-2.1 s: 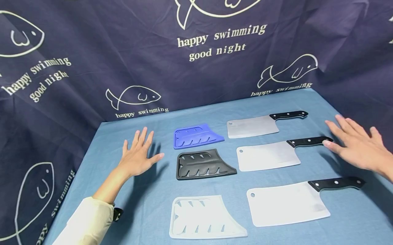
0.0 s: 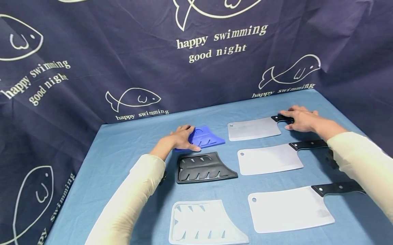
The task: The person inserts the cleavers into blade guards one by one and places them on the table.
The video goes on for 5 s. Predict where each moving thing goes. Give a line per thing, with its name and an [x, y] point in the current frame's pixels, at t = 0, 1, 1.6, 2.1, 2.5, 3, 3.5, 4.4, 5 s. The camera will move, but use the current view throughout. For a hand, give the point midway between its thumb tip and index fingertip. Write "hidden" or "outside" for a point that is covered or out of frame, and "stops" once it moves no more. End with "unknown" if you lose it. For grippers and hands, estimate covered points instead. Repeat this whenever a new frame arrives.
blue blade guard: [198, 139] [198, 139] [195, 137] [196, 130] [198, 128] [200, 129] [203, 131] [220, 130] [219, 128]
black-handled steel cleaver: [267, 125] [267, 125] [273, 118] [280, 112] [281, 112] [278, 113] [273, 116] [235, 120] [234, 118]
left hand: [201, 137] [202, 139] [198, 136] [195, 131] [197, 130] [199, 129] [202, 130] [218, 130] [219, 128]
right hand: [286, 119] [288, 117] [301, 110] [314, 104] [314, 103] [311, 105] [300, 105] [260, 113] [257, 112]

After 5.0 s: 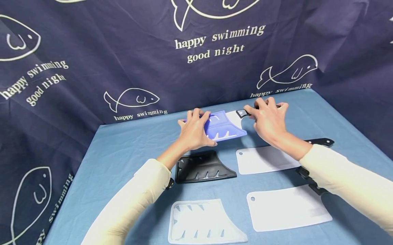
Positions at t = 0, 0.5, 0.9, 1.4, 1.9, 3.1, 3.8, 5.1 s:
black-handled steel cleaver: [233, 118] [233, 119] [232, 122] [231, 126] stops
black-handled steel cleaver: [281, 157] [281, 157] [281, 157] [281, 157] [281, 157] [281, 157] [284, 154] [287, 140]
left hand: [217, 127] [220, 128] [220, 130] [219, 132] [219, 132] [197, 156] [200, 168] [197, 162]
right hand: [256, 112] [252, 113] [251, 117] [248, 121] [248, 120] [293, 133] [298, 143] [313, 132]

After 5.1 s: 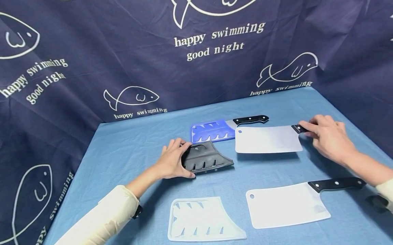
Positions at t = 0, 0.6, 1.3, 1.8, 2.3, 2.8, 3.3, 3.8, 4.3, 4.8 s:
black blade guard: [201, 158] [202, 151] [201, 149] [201, 151] [205, 148] [210, 146] [210, 147] [228, 145] stops
black-handled steel cleaver: [286, 137] [284, 132] [284, 131] [281, 134] [274, 136] [268, 134] [265, 133] [247, 135] stops
left hand: [197, 160] [196, 153] [194, 152] [195, 153] [198, 150] [204, 149] [203, 152] [217, 150] stops
right hand: [313, 130] [313, 125] [313, 123] [311, 126] [301, 126] [295, 123] [292, 122] [271, 130] [268, 132] [266, 131]

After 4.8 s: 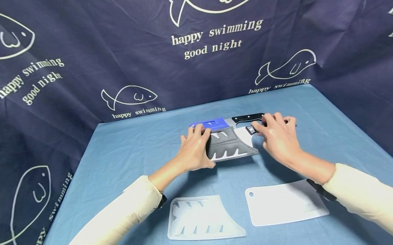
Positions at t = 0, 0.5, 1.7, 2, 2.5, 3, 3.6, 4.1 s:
black blade guard: [225, 145] [225, 147] [221, 159] stops
black-handled steel cleaver: [243, 135] [241, 137] [240, 151] stops
left hand: [216, 150] [217, 153] [218, 164] [218, 163] [218, 161] [212, 174] [206, 210] [205, 217]
right hand: [265, 129] [259, 132] [257, 146] [256, 146] [259, 142] [276, 153] [312, 176] [317, 185]

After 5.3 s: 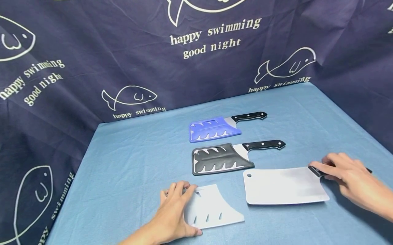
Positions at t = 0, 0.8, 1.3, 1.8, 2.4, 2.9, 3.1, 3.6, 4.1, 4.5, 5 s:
translucent white blade guard: [206, 208] [204, 179] [203, 178] [203, 178] [201, 176] [206, 177] [210, 178] [212, 179] [214, 183] [232, 184] [232, 187]
black-handled steel cleaver: [305, 183] [306, 166] [307, 164] [306, 164] [306, 164] [296, 167] [288, 168] [285, 167] [280, 168] [254, 176] [251, 178]
left hand: [203, 209] [200, 182] [199, 180] [198, 180] [197, 178] [201, 178] [204, 179] [205, 180] [207, 183] [223, 185] [226, 188]
right hand: [323, 169] [337, 158] [340, 157] [341, 156] [340, 157] [328, 161] [318, 162] [313, 157] [307, 156] [281, 167] [273, 170]

